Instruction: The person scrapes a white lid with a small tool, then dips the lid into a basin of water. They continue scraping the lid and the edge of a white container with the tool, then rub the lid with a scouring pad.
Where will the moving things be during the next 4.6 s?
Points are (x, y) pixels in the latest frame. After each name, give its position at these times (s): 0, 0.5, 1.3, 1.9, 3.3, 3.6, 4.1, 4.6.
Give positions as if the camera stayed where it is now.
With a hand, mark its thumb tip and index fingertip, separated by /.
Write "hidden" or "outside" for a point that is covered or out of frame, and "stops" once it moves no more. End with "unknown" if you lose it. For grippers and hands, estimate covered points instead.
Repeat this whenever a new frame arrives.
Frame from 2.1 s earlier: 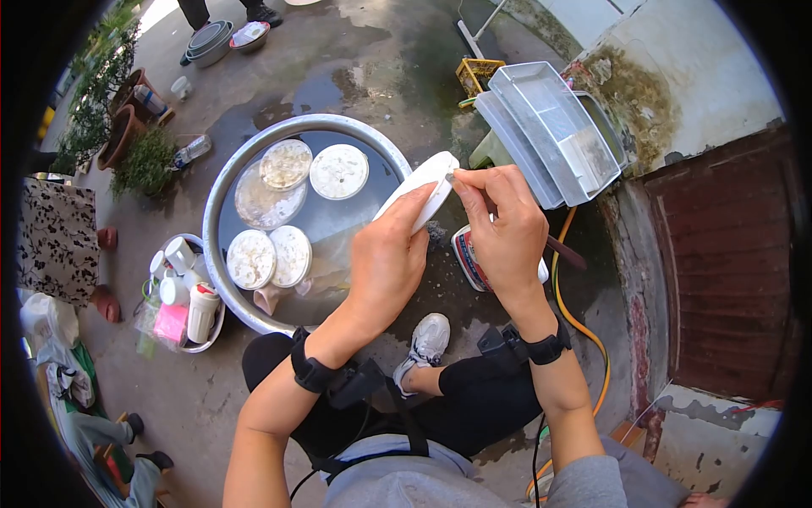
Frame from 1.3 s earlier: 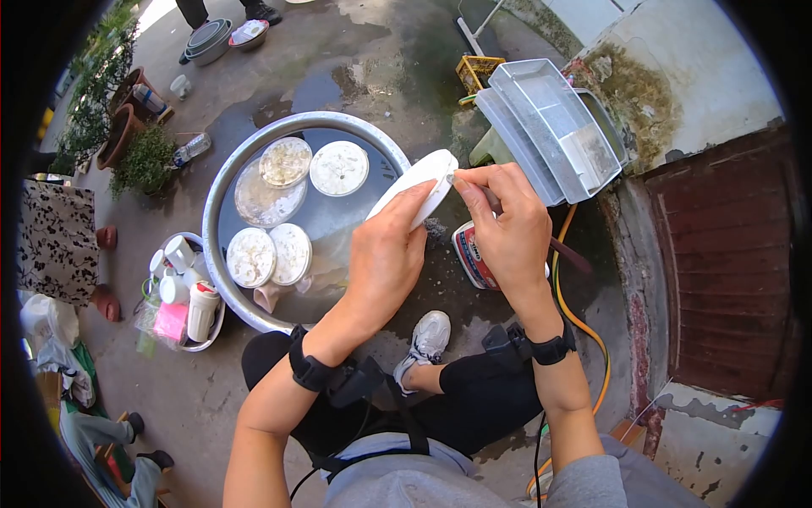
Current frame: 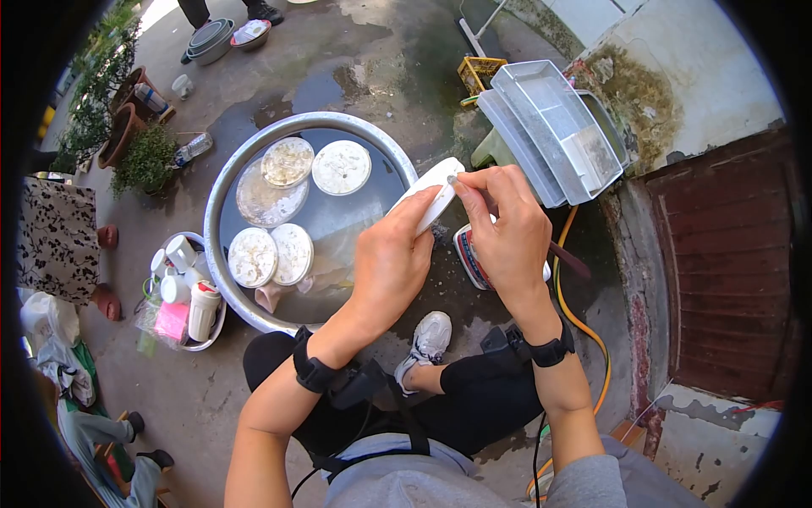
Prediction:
white round stained lid: (428, 194) (431, 196) (429, 194) (432, 198) (427, 198) (431, 199) (431, 205) (440, 223)
scraping tool with dark red handle: (529, 234) (528, 226) (520, 229) (530, 224) (518, 231) (513, 232) (521, 219) (540, 206)
left hand: (422, 223)/(433, 185) (424, 221)/(432, 184) (426, 219)/(430, 184) (426, 225)/(432, 190) (425, 222)/(429, 190) (426, 224)/(429, 195) (425, 212)/(423, 185) (440, 218)/(436, 201)
right hand: (459, 188)/(467, 183) (450, 192)/(456, 186) (432, 208)/(439, 199) (452, 191)/(458, 182) (442, 196)/(450, 187) (431, 205)/(436, 195) (460, 185)/(466, 172) (472, 188)/(477, 174)

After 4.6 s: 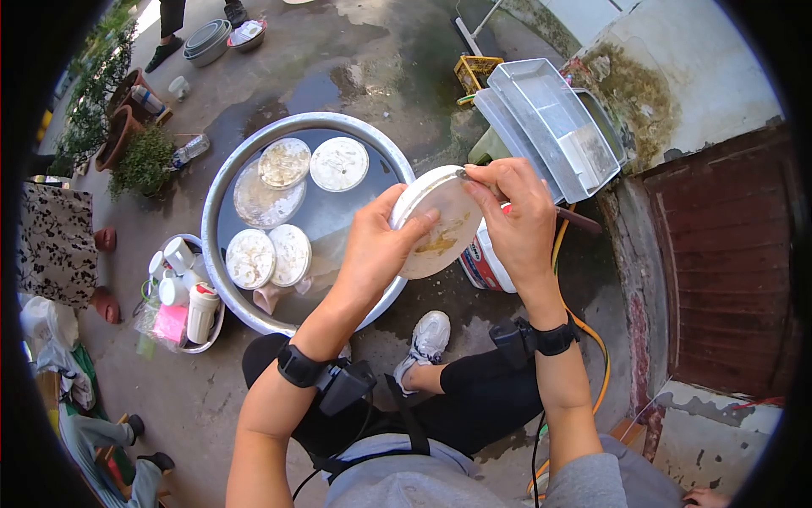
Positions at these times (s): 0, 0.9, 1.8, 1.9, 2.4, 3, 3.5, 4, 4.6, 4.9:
white round stained lid: (438, 222) (431, 245) (423, 250) (424, 252) (424, 253) (423, 253) (422, 260) (421, 259) (433, 216) (437, 204)
scraping tool with dark red handle: (538, 204) (536, 190) (541, 187) (534, 187) (531, 188) (529, 191) (515, 193) (514, 192) (526, 206) (512, 203)
left hand: (438, 217)/(433, 200) (437, 223)/(434, 203) (433, 228)/(432, 208) (435, 232)/(433, 212) (435, 234)/(434, 216) (434, 231)/(433, 211) (437, 236)/(437, 215) (437, 236)/(435, 214) (419, 201)/(415, 178) (409, 178)/(417, 171)
right hand: (469, 188)/(474, 174) (465, 200)/(466, 192) (463, 207)/(462, 206) (458, 210)/(458, 209) (455, 212)/(457, 213) (454, 209)/(455, 204) (440, 221)/(437, 220) (438, 224)/(432, 224) (477, 182)/(472, 165) (467, 185)/(463, 169)

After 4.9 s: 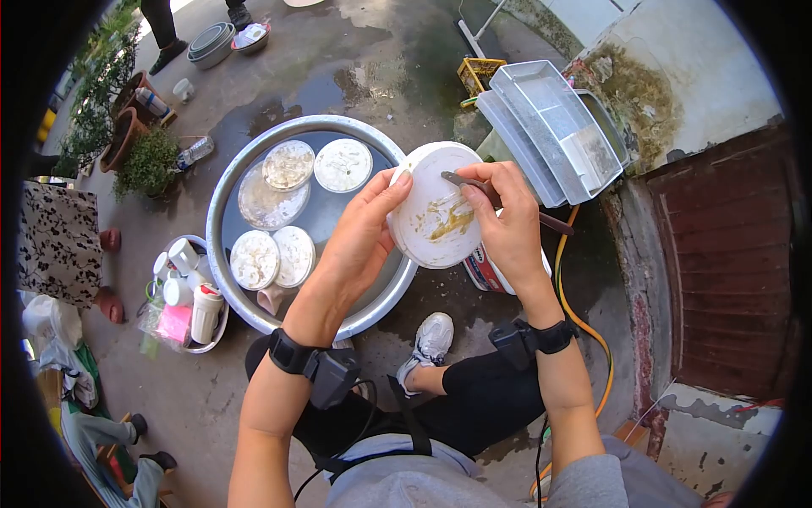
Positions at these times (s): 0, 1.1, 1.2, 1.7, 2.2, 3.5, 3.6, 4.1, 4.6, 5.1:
white round stained lid: (438, 206) (443, 229) (446, 232) (444, 234) (441, 235) (435, 228) (435, 226) (433, 224) (425, 208) (421, 177)
scraping tool with dark red handle: (513, 204) (499, 201) (490, 206) (494, 204) (483, 207) (498, 207) (487, 210) (493, 207) (502, 206) (511, 179)
left hand: (410, 180)/(418, 173) (402, 181)/(421, 182) (403, 183)/(423, 185) (403, 184)/(423, 187) (400, 185)/(420, 190) (389, 176)/(409, 180) (389, 176)/(409, 180) (384, 173)/(406, 177) (371, 166)/(394, 168) (369, 155)/(384, 150)
right hand: (467, 187)/(463, 171) (432, 209)/(437, 204) (427, 216)/(431, 210) (426, 215)/(433, 207) (421, 242)/(421, 235) (432, 224)/(432, 219) (423, 239)/(424, 234) (430, 224)/(428, 217) (432, 218)/(429, 209) (491, 169)/(491, 160)

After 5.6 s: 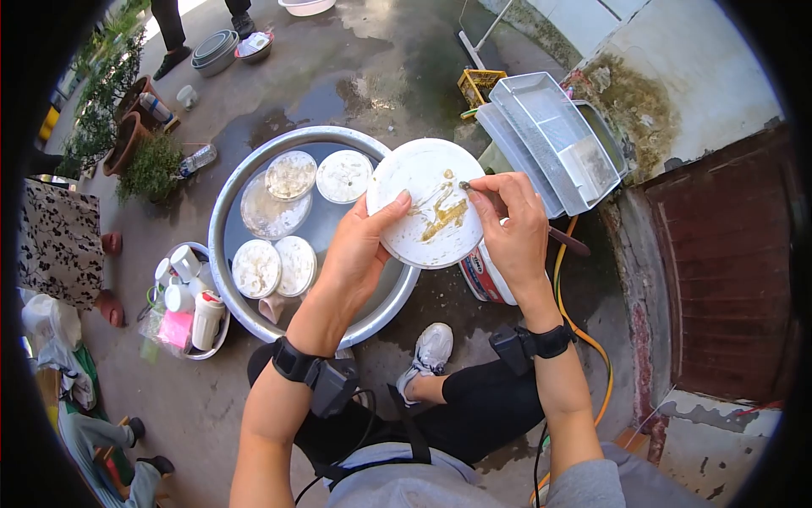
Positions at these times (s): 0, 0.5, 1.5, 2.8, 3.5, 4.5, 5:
white round stained lid: (428, 203) (427, 201) (428, 206) (421, 199) (424, 202) (432, 220) (430, 216)
scraping tool with dark red handle: (532, 222) (531, 222) (526, 216) (521, 223) (517, 226) (514, 215) (509, 218)
left hand: (410, 193)/(404, 181) (410, 194)/(406, 181) (409, 194)/(407, 184) (405, 190)/(402, 177) (414, 194)/(410, 181) (424, 207)/(420, 194) (423, 204)/(421, 191)
right hand: (473, 197)/(478, 188) (463, 205)/(467, 197) (455, 214)/(457, 208) (449, 216)/(456, 212) (447, 222)/(450, 216) (443, 241)/(450, 238) (439, 240)/(446, 234)

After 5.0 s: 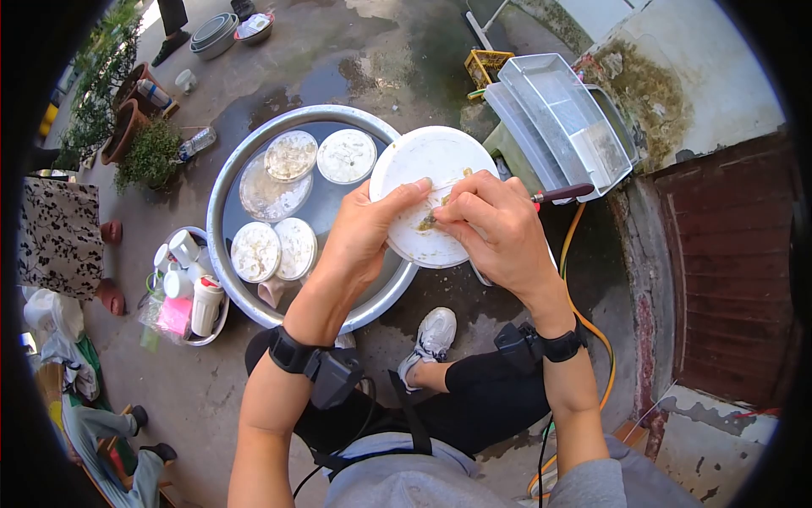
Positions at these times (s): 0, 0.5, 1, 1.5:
white round stained lid: (435, 197) (418, 168) (465, 160) (465, 174)
scraping tool with dark red handle: (520, 202) (507, 184) (497, 235) (476, 238)
left hand: (427, 184)/(425, 171) (381, 141)/(392, 142) (342, 215)/(332, 223) (473, 177)/(481, 170)
right hand: (444, 224)/(452, 217) (477, 169)/(496, 151) (484, 165)/(488, 175) (476, 180)/(480, 186)

